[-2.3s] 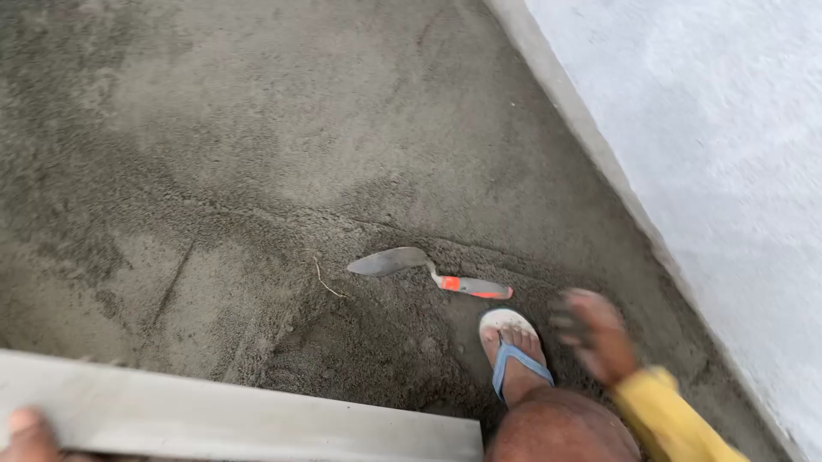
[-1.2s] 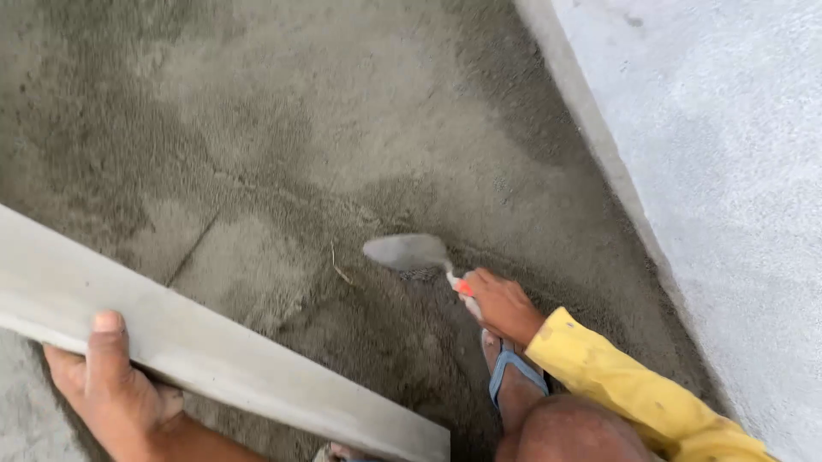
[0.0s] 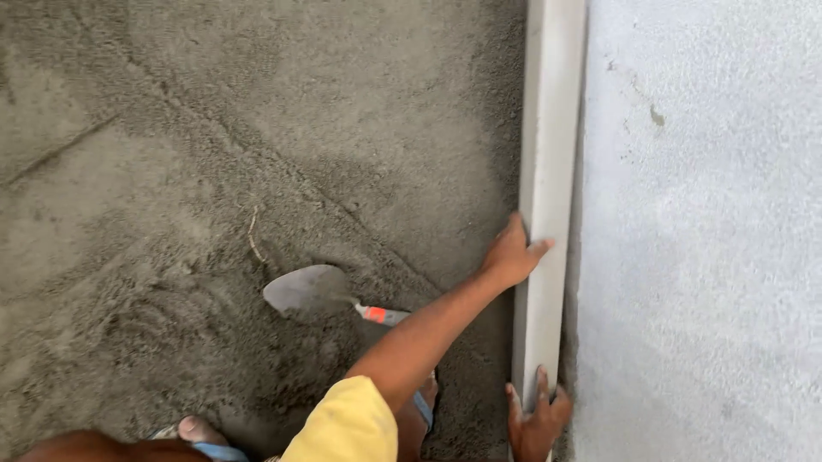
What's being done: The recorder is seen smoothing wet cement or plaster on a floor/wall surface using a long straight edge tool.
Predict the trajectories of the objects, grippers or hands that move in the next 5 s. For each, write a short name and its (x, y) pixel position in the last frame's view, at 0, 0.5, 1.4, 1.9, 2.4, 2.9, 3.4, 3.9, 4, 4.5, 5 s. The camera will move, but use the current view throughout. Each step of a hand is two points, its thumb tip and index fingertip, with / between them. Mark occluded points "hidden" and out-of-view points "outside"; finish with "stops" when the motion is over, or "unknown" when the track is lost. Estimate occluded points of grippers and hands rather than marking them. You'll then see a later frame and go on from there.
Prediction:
long aluminum straight edge: (548, 193) (571, 155) (590, 125) (580, 112) (529, 108) (599, 61) (598, 65) (596, 49) (585, 50) outside outside
left hand: (552, 239)/(522, 214) (543, 285)/(595, 268) (562, 240)/(613, 214) (560, 232)/(610, 205) (557, 227)/(595, 202) (592, 197)/(627, 186) (594, 205)/(639, 190) (581, 202)/(631, 180) (575, 202)/(627, 180) (568, 102)/(622, 66) (513, 59)/(562, 11)
right hand: (511, 388)/(545, 368) (549, 348)/(584, 324) (567, 302)/(602, 278) (569, 292)/(602, 265) (577, 295)/(599, 268) (595, 278)/(625, 255) (595, 278)/(624, 251) (591, 272)/(622, 246) (590, 274)/(620, 248) (588, 179)/(617, 146) (553, 136)/(575, 96)

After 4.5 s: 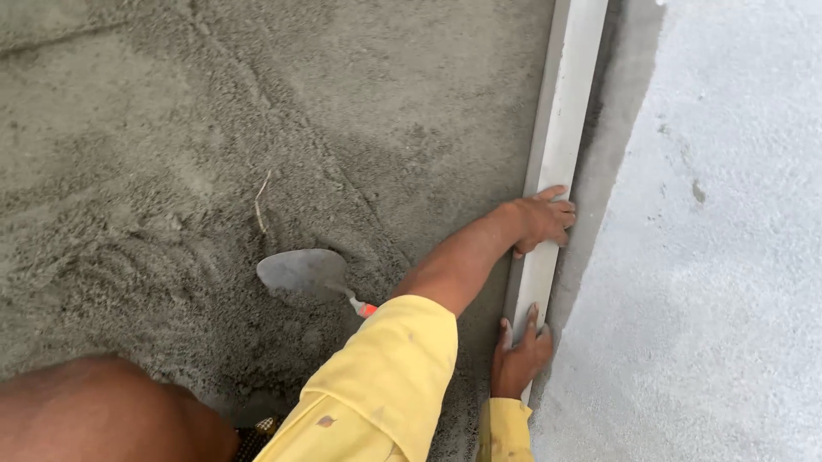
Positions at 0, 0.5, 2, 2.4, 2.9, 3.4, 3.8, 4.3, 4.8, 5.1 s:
long aluminum straight edge: (559, 148) (515, 72) (370, 79) (433, 15) outside outside outside outside outside outside
left hand: (513, 254)/(563, 247) (485, 202)/(536, 187) (369, 211)/(412, 183) (405, 126)/(453, 108) (273, 136)/(281, 97) (204, 115)/(208, 82) (204, 104)/(195, 66) (203, 101)/(193, 64) (204, 94)/(196, 59) (196, 77)/(182, 40)
right hand: (504, 322)/(535, 306) (491, 274)/(520, 253) (418, 328)/(446, 300) (440, 266)/(465, 238) (375, 69)/(397, 29) (362, 17)/outside outside outside outside outside

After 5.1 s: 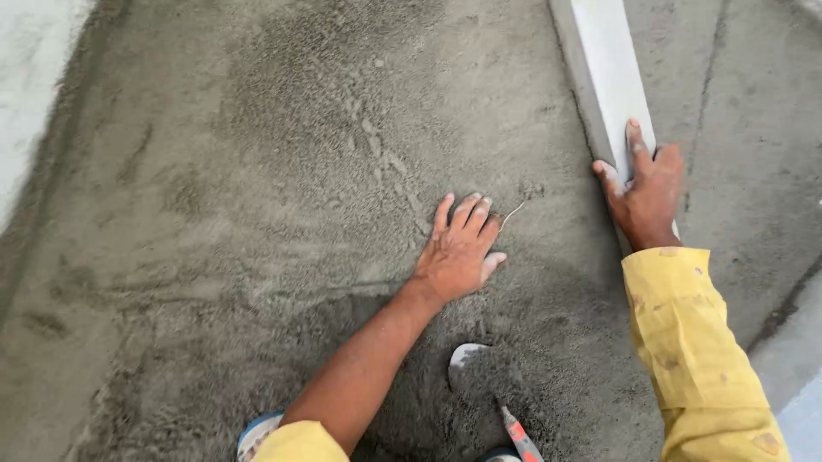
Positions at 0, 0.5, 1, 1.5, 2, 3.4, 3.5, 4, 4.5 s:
long aluminum straight edge: (614, 90) (562, 76) (556, 75) (482, 144) (504, 171) (529, 157) (521, 164) (402, 241) (346, 350)
left hand: (502, 259)/(496, 220) (532, 186)/(541, 133) (505, 103)/(566, 17) (470, 200)/(502, 121) (513, 215)/(535, 149) (480, 171)/(525, 78) (472, 185)/(514, 91) (393, 291)/(404, 208) (353, 385)/(332, 318)
right hand: (596, 170)/(638, 128) (564, 177)/(596, 135) (558, 184)/(590, 138) (532, 254)/(550, 213) (569, 279)/(594, 238) (554, 260)/(590, 223) (550, 268)/(585, 229) (495, 332)/(512, 290) (480, 369)/(476, 338)

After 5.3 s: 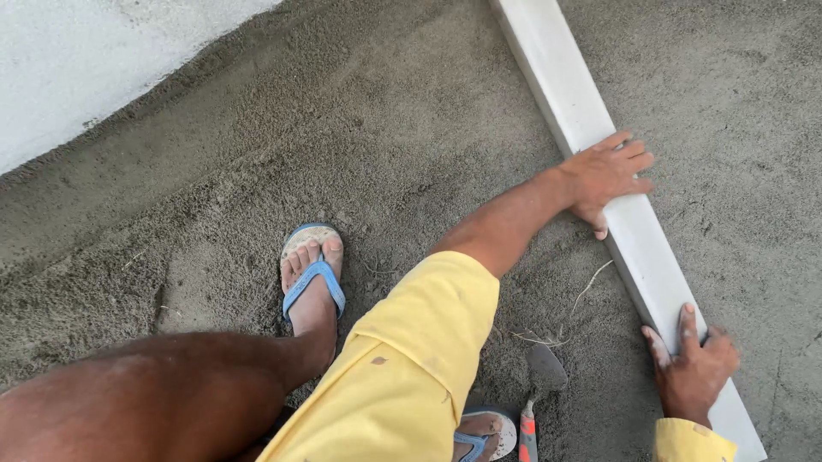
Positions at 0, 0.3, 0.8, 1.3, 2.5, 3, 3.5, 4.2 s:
long aluminum straight edge: (625, 212) (589, 221) (528, 234) (491, 304) (261, 246) (366, 219) (161, 149) (145, 159)
left hand: (591, 241)/(646, 188) (559, 258)/(602, 206) (507, 274)/(542, 214) (497, 347)/(518, 302) outside unknown
right hand: (645, 335)/(689, 317) (619, 343)/(657, 319) (580, 348)/(607, 315) (601, 401)/(620, 371) (424, 298)/(482, 240) (236, 341)/(446, 164) (163, 229)/(287, 108) (243, 161)/(195, 101)

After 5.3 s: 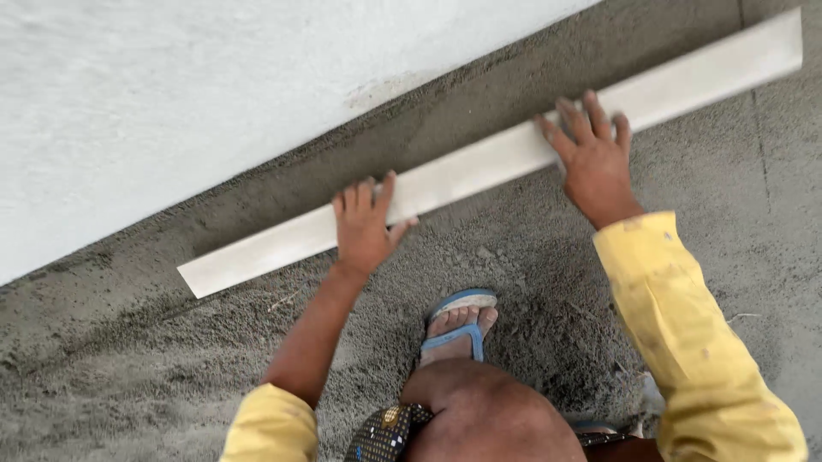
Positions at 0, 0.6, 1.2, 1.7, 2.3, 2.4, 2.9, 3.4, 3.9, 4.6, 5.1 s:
long aluminum straight edge: (495, 160) (511, 157) (530, 137) (525, 180) (576, 207) (572, 191) (586, 129) (692, 46) outside outside outside
left hand: (410, 219)/(384, 169) (436, 216)/(416, 164) (454, 207)/(419, 161) (424, 241)/(399, 194) (423, 261)/(404, 212) (425, 258)/(403, 209) (476, 202)/(446, 152) (630, 102)/(612, 46) (717, 42)/outside (773, 19)/outside (791, 43)/outside
right hand: (567, 156)/(538, 119) (590, 157)/(567, 117) (656, 113)/(631, 66) (597, 166)/(587, 130) (601, 226)/(601, 183) (606, 202)/(607, 161) (606, 207)/(642, 166) (612, 273)/(651, 254) (586, 288)/(617, 275) (574, 290)/(602, 277) (569, 291)/(593, 279)

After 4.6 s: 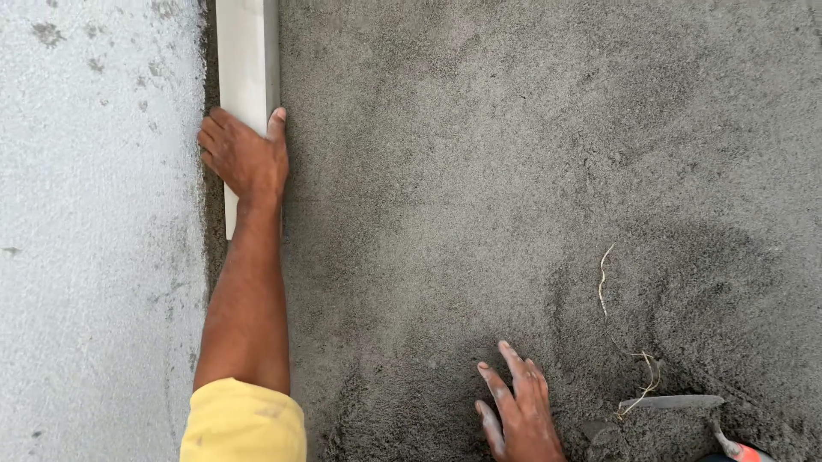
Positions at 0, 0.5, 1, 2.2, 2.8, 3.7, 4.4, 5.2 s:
long aluminum straight edge: (248, 90) (278, 75) (316, 55) (364, 68) (388, 99) (406, 178) (429, 215) (565, 328)
left hand: (285, 113)/(217, 113) (312, 103)/(240, 89) (345, 92)/(275, 66) (386, 109)/(327, 73) (402, 142)/(349, 105) (398, 244)/(349, 212) (391, 309)/(343, 271) (408, 439)/(376, 382)
right hand: (479, 404)/(482, 361) (479, 407)/(482, 366) (479, 412)/(481, 371) (477, 414)/(480, 374) (477, 418)/(478, 377) (478, 434)/(478, 392) (486, 426)/(488, 384) (569, 343)/(526, 308)

